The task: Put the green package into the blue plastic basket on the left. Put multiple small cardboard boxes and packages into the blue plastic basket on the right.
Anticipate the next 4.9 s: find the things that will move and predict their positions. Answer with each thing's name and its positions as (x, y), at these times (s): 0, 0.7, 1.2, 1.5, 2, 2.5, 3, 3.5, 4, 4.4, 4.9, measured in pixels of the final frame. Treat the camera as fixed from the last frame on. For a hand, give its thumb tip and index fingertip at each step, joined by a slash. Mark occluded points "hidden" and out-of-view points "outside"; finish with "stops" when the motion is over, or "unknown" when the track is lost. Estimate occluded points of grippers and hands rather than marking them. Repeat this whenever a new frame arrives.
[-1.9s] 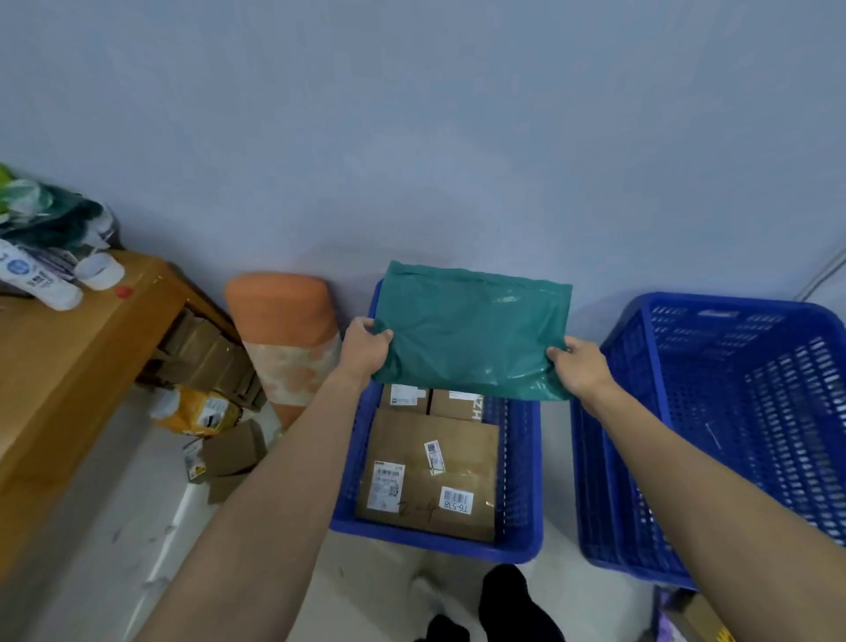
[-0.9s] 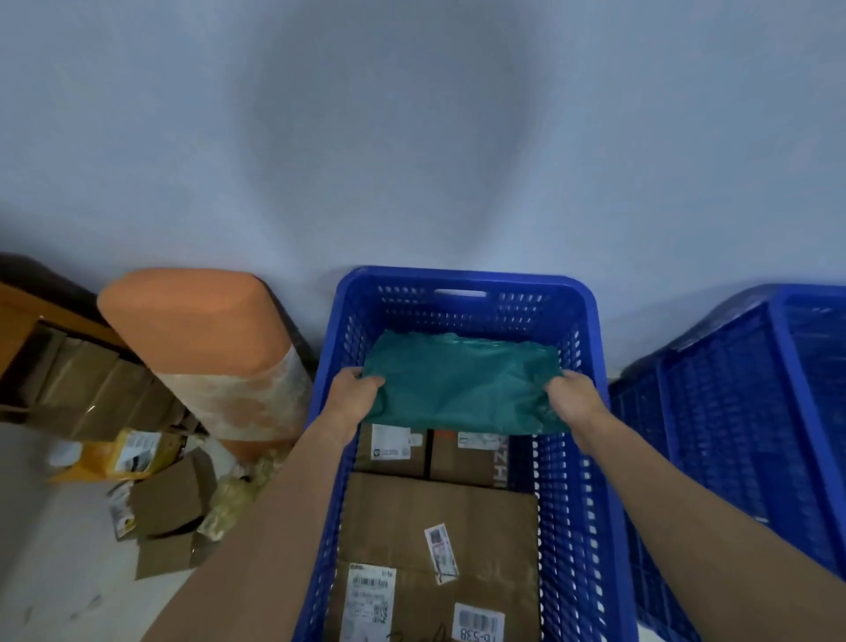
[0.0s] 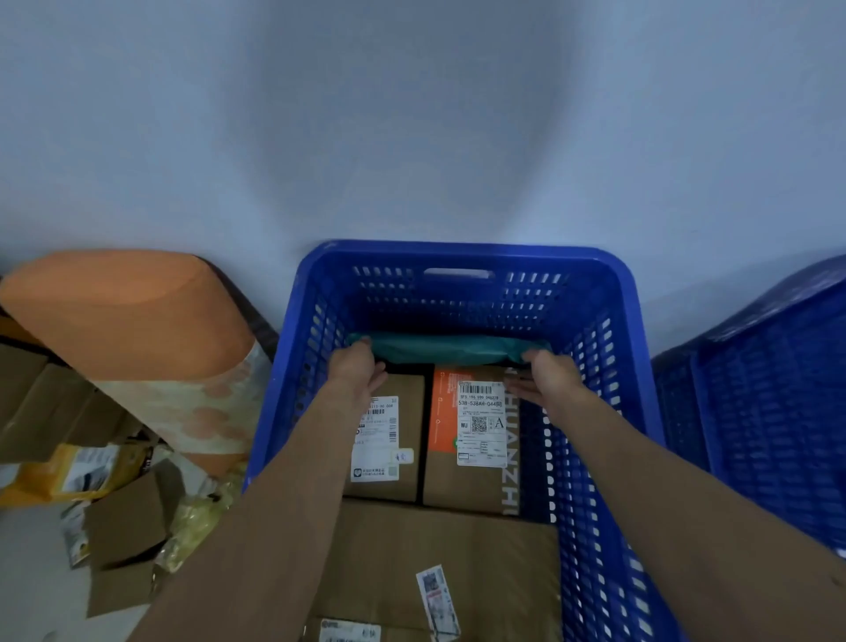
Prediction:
left hand: (370, 342)/(366, 347) (492, 461)/(550, 490) unknown
right hand: (521, 360)/(519, 362) (740, 473)/(719, 498) unknown

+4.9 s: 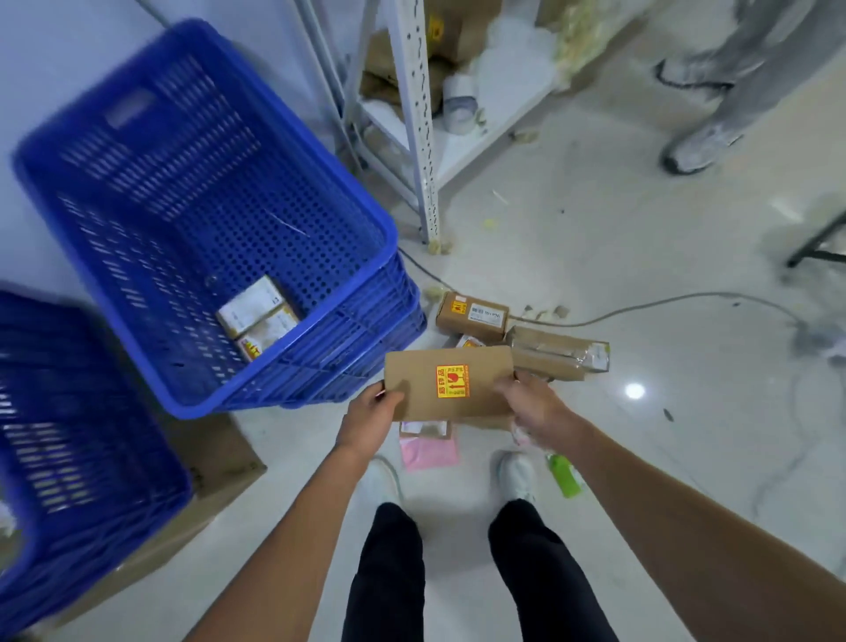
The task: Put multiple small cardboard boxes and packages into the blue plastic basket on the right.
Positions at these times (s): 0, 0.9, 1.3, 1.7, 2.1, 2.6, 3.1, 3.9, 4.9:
oblong cardboard box with yellow fragile stickers: (449, 383) (204, 639) outside outside outside outside (113, 206) (317, 285) (325, 294)
left hand: (401, 392)/(400, 385) outside outside outside outside outside (67, 232)/(23, 203) (303, 296)/(304, 300) (300, 316)/(299, 314)
right hand: (493, 380)/(496, 380) (281, 616)/(317, 522) outside outside outside outside (159, 188)/(187, 150) (339, 281)/(338, 240) (334, 285)/(348, 267)

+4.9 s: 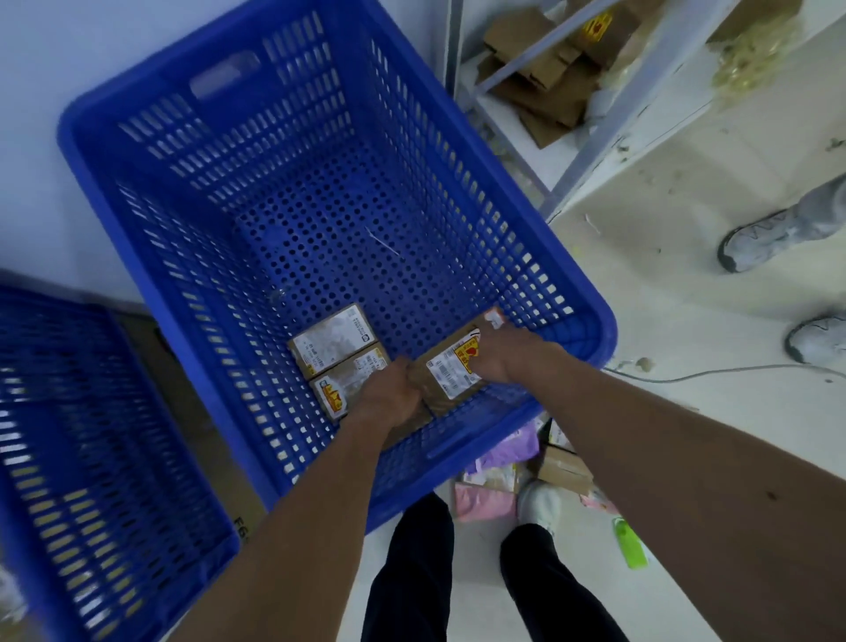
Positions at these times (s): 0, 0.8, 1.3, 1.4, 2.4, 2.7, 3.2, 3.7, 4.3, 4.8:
oblong cardboard box with yellow fragile stickers: (459, 361) (476, 374) stops
lime green mailer with white label: (629, 544) (629, 544) (629, 544) (629, 544) (649, 539) (652, 548) (670, 561) outside outside outside
left hand: (416, 380)/(408, 371) (534, 547)/(509, 515) outside outside (644, 553)/(621, 543) (646, 555)/(631, 549) (669, 575)/(674, 575) outside outside outside
right hand: (475, 354)/(482, 325) (738, 536)/(717, 476) outside/(812, 641) outside (673, 548)/(679, 531) (668, 550)/(672, 551) (697, 583)/(687, 551) outside outside unknown

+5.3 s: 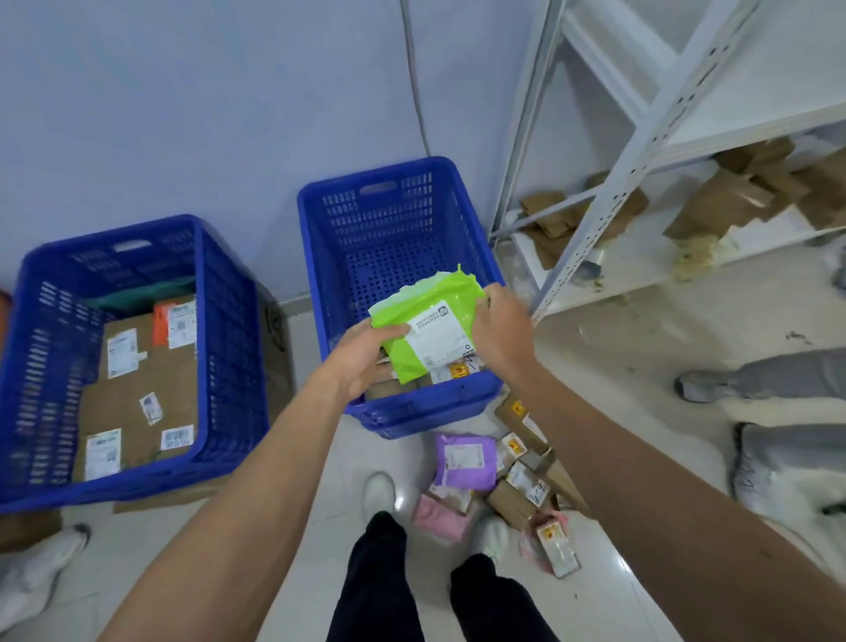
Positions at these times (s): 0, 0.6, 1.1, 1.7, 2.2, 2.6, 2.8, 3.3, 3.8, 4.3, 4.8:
lime green mailer with white label: (431, 324) (430, 334) (459, 381) (451, 373) stops
small flat box with white label and fragile sticker: (556, 547) (556, 547) (556, 547) (556, 547) (556, 547) (556, 547) (556, 547) (556, 547) (556, 547) (563, 552) (584, 563)
left hand: (411, 330)/(412, 320) (413, 327)/(405, 321) (443, 374)/(439, 370) (434, 351)/(436, 345) (458, 336)/(461, 335) (516, 403)/(520, 398) (529, 464)/(530, 456) (562, 582)/(559, 579) (551, 550)/(555, 546) (557, 542)/(561, 534) (562, 547)/(577, 543)
right hand: (485, 296)/(480, 310) (462, 315)/(461, 317) (474, 361)/(481, 360) (469, 351)/(480, 352) (496, 357)/(507, 361) (560, 483)/(577, 491) (598, 562)/(605, 560) outside (581, 596)/(589, 600) (571, 566)/(569, 571) (602, 579)/(599, 584)

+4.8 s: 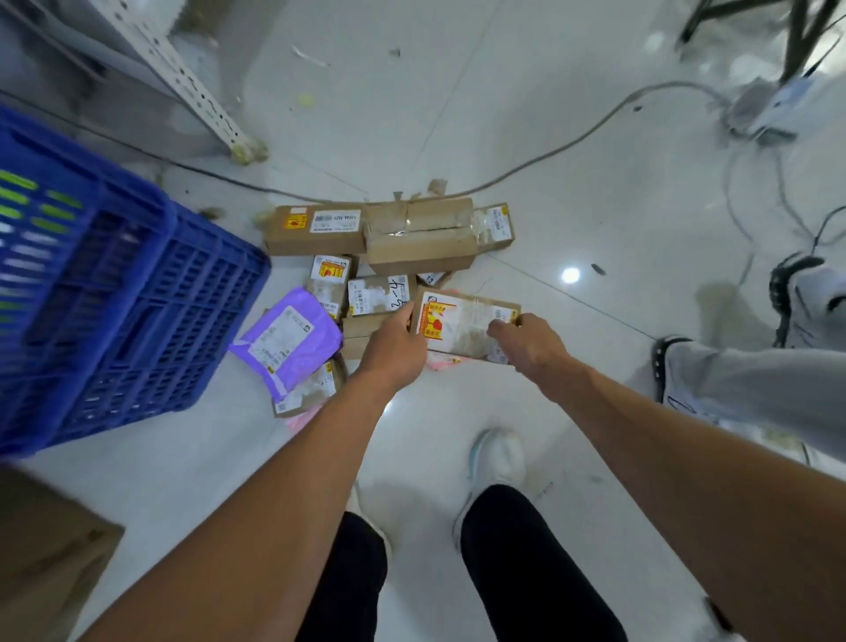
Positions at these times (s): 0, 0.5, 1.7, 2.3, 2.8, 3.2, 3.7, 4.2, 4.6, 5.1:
small flat box with white label and fragile sticker: (464, 327) (126, 406) hidden outside outside outside outside stops
left hand: (418, 337)/(437, 312) outside unknown
right hand: (493, 326)/(500, 333) (167, 400)/(247, 375) unknown

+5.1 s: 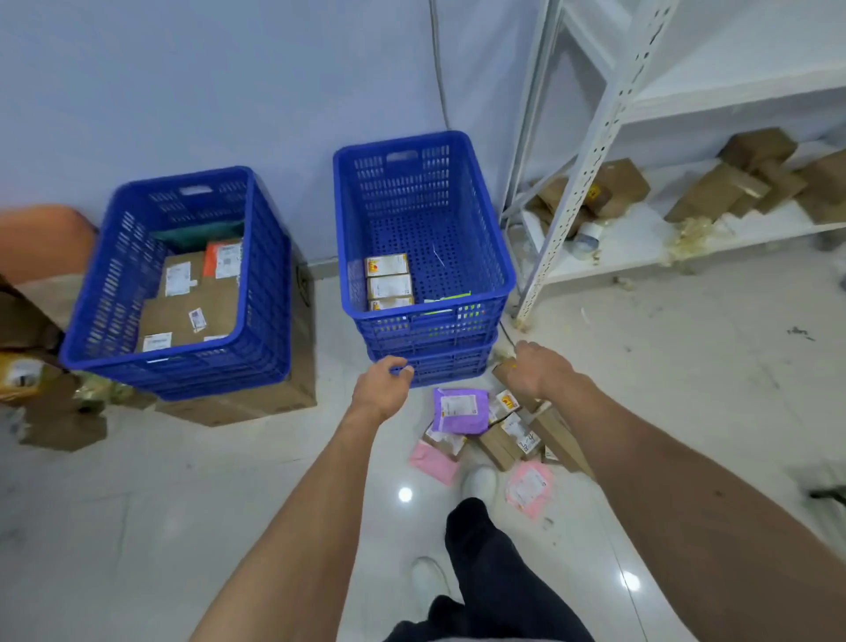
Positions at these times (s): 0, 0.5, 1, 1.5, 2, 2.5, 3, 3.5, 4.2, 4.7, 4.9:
larger taped cardboard box: (560, 438) (560, 438) (560, 438) (560, 438) (573, 435) (588, 421) (585, 386) (512, 331) (480, 271) (381, 227) (376, 203)
left hand: (409, 368)/(407, 366) (475, 444)/(473, 438) (566, 427)/(563, 426) (554, 412)/(552, 405) (555, 414)/(552, 404) (560, 411)/(556, 392) (557, 376)/(538, 369) (460, 317)/(461, 325) (424, 284)/(436, 276) (327, 257)/(331, 241) (322, 234)/(327, 216)
right hand: (505, 365)/(518, 354) (595, 454)/(609, 441) (649, 448)/(650, 437) (599, 450)/(617, 453) (591, 436)/(600, 449) (617, 414)/(627, 421) (623, 367)/(625, 363) (575, 306)/(561, 299) (540, 247)/(536, 229) (434, 230)/(437, 217) (426, 218)/(428, 196)

